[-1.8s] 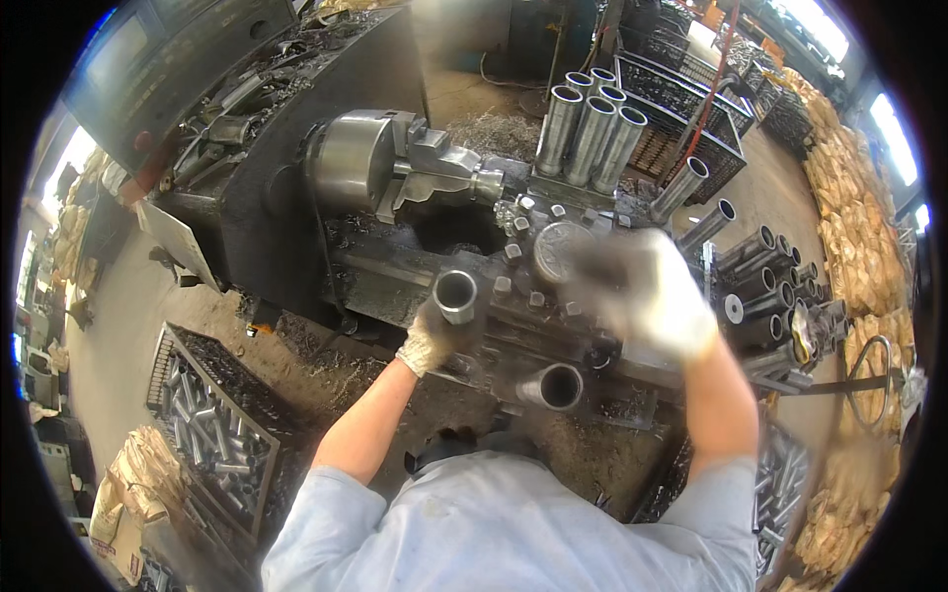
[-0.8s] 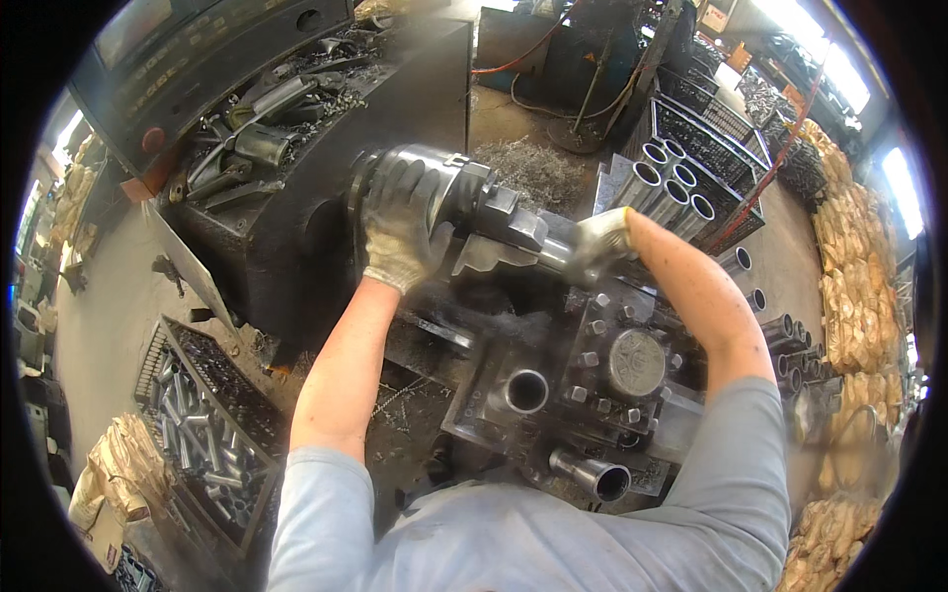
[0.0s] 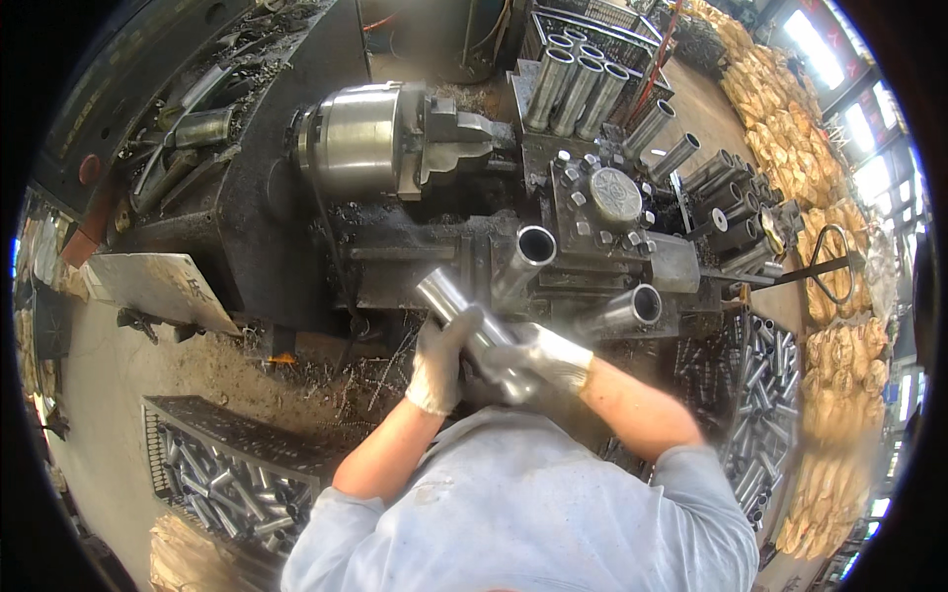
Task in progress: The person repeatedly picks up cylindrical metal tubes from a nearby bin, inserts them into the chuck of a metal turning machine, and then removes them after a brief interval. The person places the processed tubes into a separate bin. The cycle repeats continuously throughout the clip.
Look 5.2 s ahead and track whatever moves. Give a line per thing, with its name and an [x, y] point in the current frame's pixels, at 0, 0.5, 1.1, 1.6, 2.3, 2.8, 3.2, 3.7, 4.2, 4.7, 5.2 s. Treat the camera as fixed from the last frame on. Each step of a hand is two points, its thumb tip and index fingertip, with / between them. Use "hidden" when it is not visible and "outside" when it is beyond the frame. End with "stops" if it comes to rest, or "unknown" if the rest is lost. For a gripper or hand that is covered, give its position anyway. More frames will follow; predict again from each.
flared steel tube: [474, 333] [495, 352] [690, 230] [692, 243] [692, 243] [692, 243] [692, 243] [692, 243] [692, 243] [628, 329] outside
flared steel tube: [523, 265] [523, 265] [513, 255] [412, 320] [489, 105] [484, 148] [489, 142] [491, 143] [491, 143] [491, 143] hidden
split metal sleeve half: [490, 333] [498, 315] [498, 315] [482, 312] [506, 100] hidden hidden hidden hidden hidden hidden
split metal sleeve half: [477, 348] [452, 356] [422, 343] [392, 331] [506, 122] hidden hidden hidden hidden hidden hidden
left hand: [471, 314]/[473, 307] [429, 324]/[456, 321] [519, 268]/[494, 229] [351, 287]/[411, 276] [374, 251]/[383, 216] [271, 392]/[294, 381] [257, 376]/[274, 385] [162, 163]/[131, 137] [419, 373]/[418, 349] [447, 518]/[430, 510] outside
right hand: [486, 359]/[478, 355] [510, 393]/[506, 372] [672, 231]/[687, 221] [481, 326]/[488, 308] [536, 125]/[524, 82] [509, 174]/[508, 155] [496, 163]/[490, 142] [729, 269]/[737, 241] [714, 270]/[742, 239] [571, 315]/[574, 273] outside

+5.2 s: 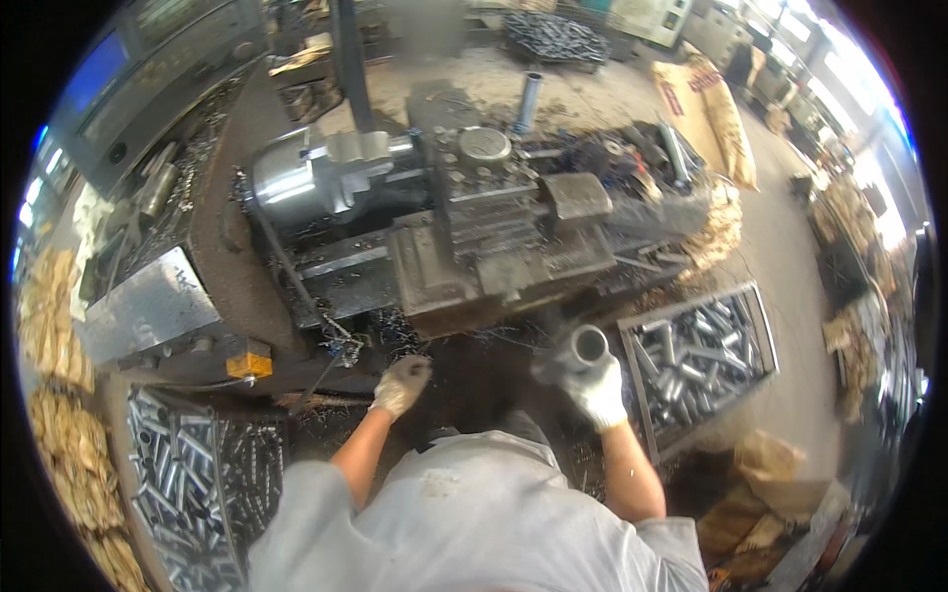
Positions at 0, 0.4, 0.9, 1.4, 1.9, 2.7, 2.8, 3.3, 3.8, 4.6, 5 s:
flared steel tube: [572, 357] [512, 244] [517, 225] [517, 225] [517, 225] [517, 225] [517, 225] [517, 225] [517, 225] [340, 270] [355, 115]
flared steel tube: [394, 149] [394, 149] [394, 149] [394, 149] [388, 156] [377, 211] [400, 243] [605, 368] hidden hidden hidden
split metal sleeve half: hidden hidden hidden hidden hidden [400, 226] [418, 256] [436, 266] [436, 266] [403, 239] [367, 108]
split metal sleeve half: hidden hidden hidden hidden hidden [389, 245] [405, 270] [367, 299] [388, 297] [335, 288] [374, 134]
left hand: [425, 367]/[424, 364] [250, 403]/[241, 407] [338, 287]/[306, 271] [314, 171]/[303, 126] [305, 167]/[289, 135] [418, 241]/[388, 212] [399, 245]/[403, 240] [346, 273]/[367, 276] [382, 268]/[397, 267] [306, 252]/[343, 247] [296, 218]/[306, 201]
right hand: [547, 367]/[564, 354] [507, 266]/[506, 239] [425, 131]/[412, 117] [453, 72]/[462, 65] [408, 170]/[403, 173] [421, 273]/[423, 205] [426, 294]/[437, 249] [608, 409]/[622, 402] [566, 300]/[583, 261] [409, 247]/[416, 245] [392, 141]/[377, 97]

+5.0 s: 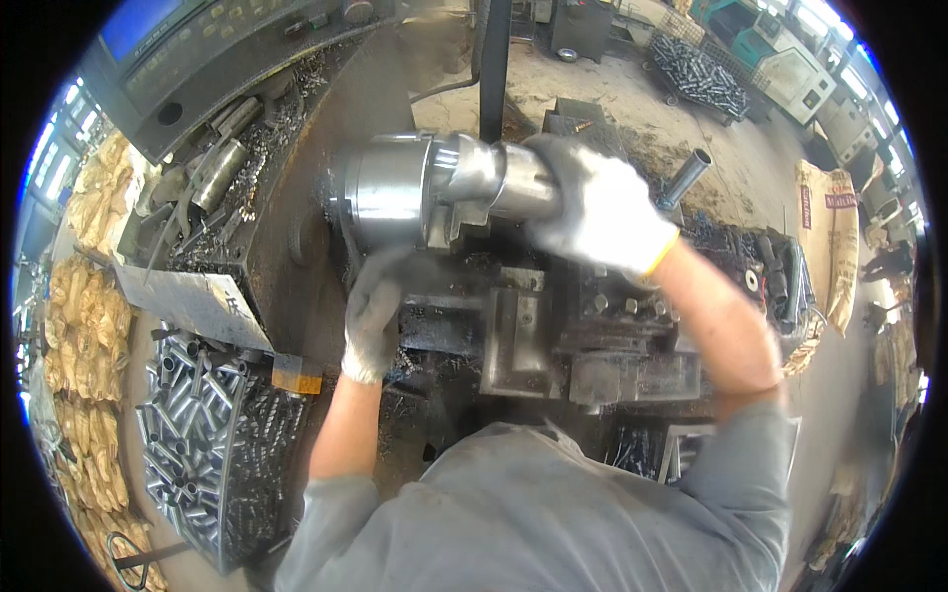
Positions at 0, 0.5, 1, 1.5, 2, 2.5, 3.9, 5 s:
flared steel tube: [507, 178] [509, 198] [501, 193] [516, 200] [516, 200] hidden hidden hidden
left hand: [390, 290]/[408, 246] [302, 409]/[313, 403] [295, 395]/[305, 394] [313, 128]/[280, 86] [446, 328]/[442, 323] outside [557, 564]/[547, 562] outside
right hand: [540, 219]/[537, 147] [547, 229]/[538, 200] [543, 195]/[529, 160] [572, 377]/[561, 359] [527, 417]/[513, 401] [411, 545]/[399, 543] outside outside

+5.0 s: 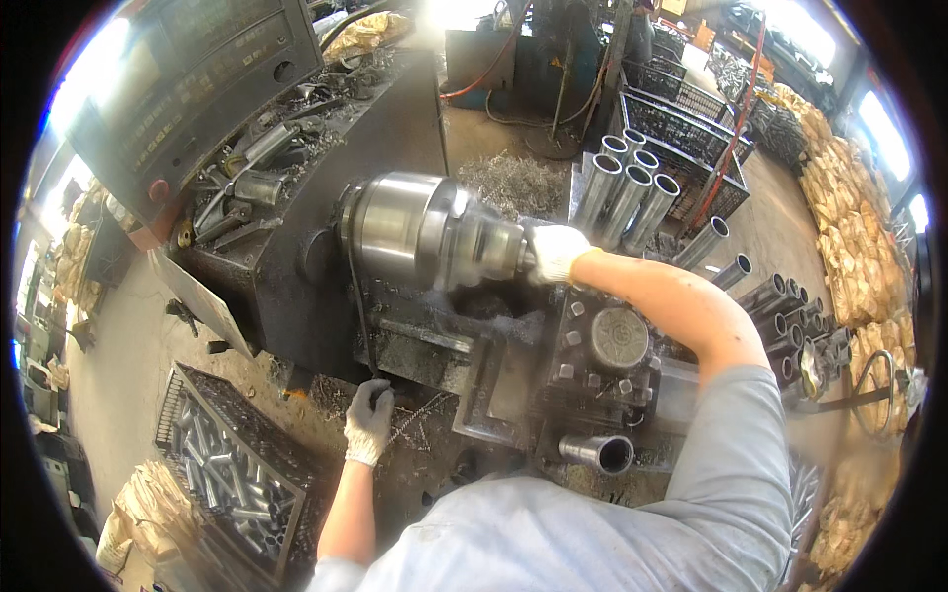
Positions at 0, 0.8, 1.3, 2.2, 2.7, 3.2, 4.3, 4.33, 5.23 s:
flared steel tube: [521, 252] [486, 352] [489, 432] [595, 450] stops
flared steel tube: [595, 451] [595, 451] [595, 451] [443, 452] [419, 419] [479, 377] [519, 257] [519, 256] [526, 250]
split metal sleeve half: hidden [561, 344] [528, 375] [484, 413] [490, 404] [532, 384] hidden hidden hidden
split metal sleeve half: hidden [541, 361] [462, 425] [417, 459] [407, 419] [521, 418] hidden hidden hidden
left hand: [386, 396]/[383, 386] [439, 366]/[437, 296] [451, 389]/[472, 387] [413, 418]/[438, 410] [386, 371]/[436, 378] [488, 327]/[506, 335] [274, 399]/[286, 409] [276, 398]/[287, 408] [218, 214]/[199, 189]
right hand: [538, 272]/[535, 236] [535, 409]/[565, 364] [482, 475]/[498, 449] [589, 465]/[604, 448] [487, 422]/[500, 404] [522, 439]/[523, 339] [525, 276]/[529, 239] [536, 271]/[541, 235] [655, 478]/[667, 454]

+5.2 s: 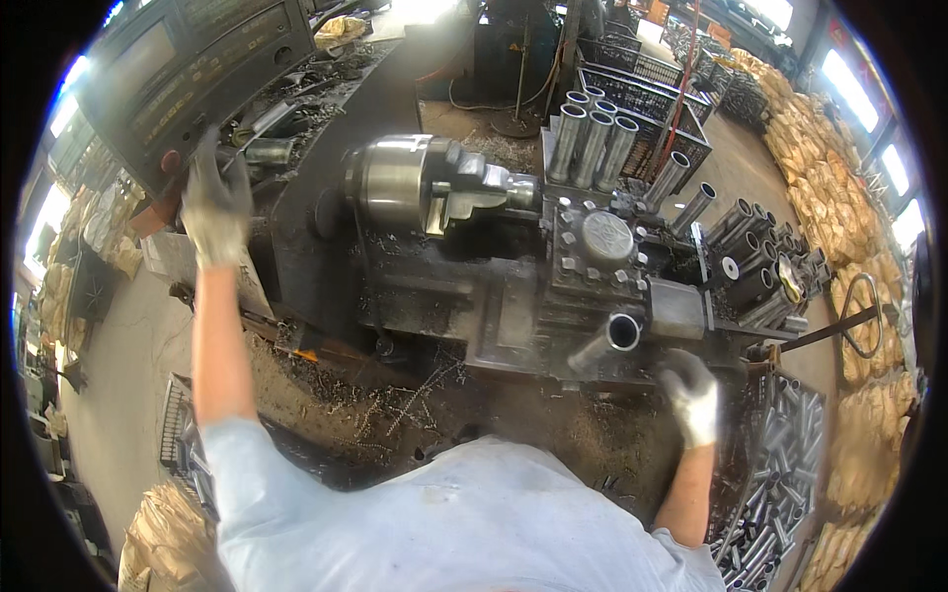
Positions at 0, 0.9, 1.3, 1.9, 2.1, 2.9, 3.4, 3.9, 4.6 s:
flared steel tube: [604, 343] [404, 542] outside outside stops
left hand: [236, 168]/[218, 146] [426, 591]/[415, 586] outside outside outside outside unknown
right hand: [666, 376]/[671, 354] [425, 530]/[426, 508] outside outside unknown

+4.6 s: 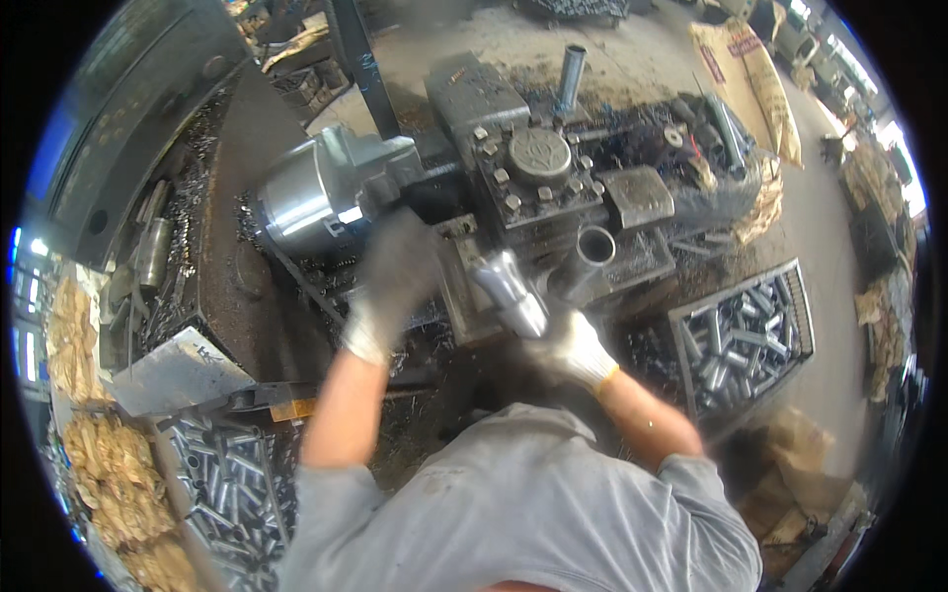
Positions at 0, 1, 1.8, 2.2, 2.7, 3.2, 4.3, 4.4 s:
flared steel tube: [582, 263] [582, 263] [405, 331] [369, 169] [428, 155] [423, 154] stops
split metal sleeve half: [526, 312] [471, 296] [475, 276] [406, 175] hidden hidden hidden hidden
split metal sleeve half: [512, 321] [412, 318] [396, 341] [386, 198] hidden hidden hidden hidden
left hand: [424, 216]/[397, 193] [390, 283]/[430, 283] [372, 297]/[409, 295] [369, 227]/[337, 196] [337, 423]/[342, 414] [300, 443]/[308, 434] [219, 139]/[183, 127] [260, 191]/[233, 186]
right hand: [505, 347]/[525, 301] [715, 405]/[728, 408] [483, 298]/[495, 275] [399, 225]/[397, 168] [473, 167]/[460, 148] [461, 169]/[459, 155] [553, 286]/[535, 266] [535, 301]/[516, 284]

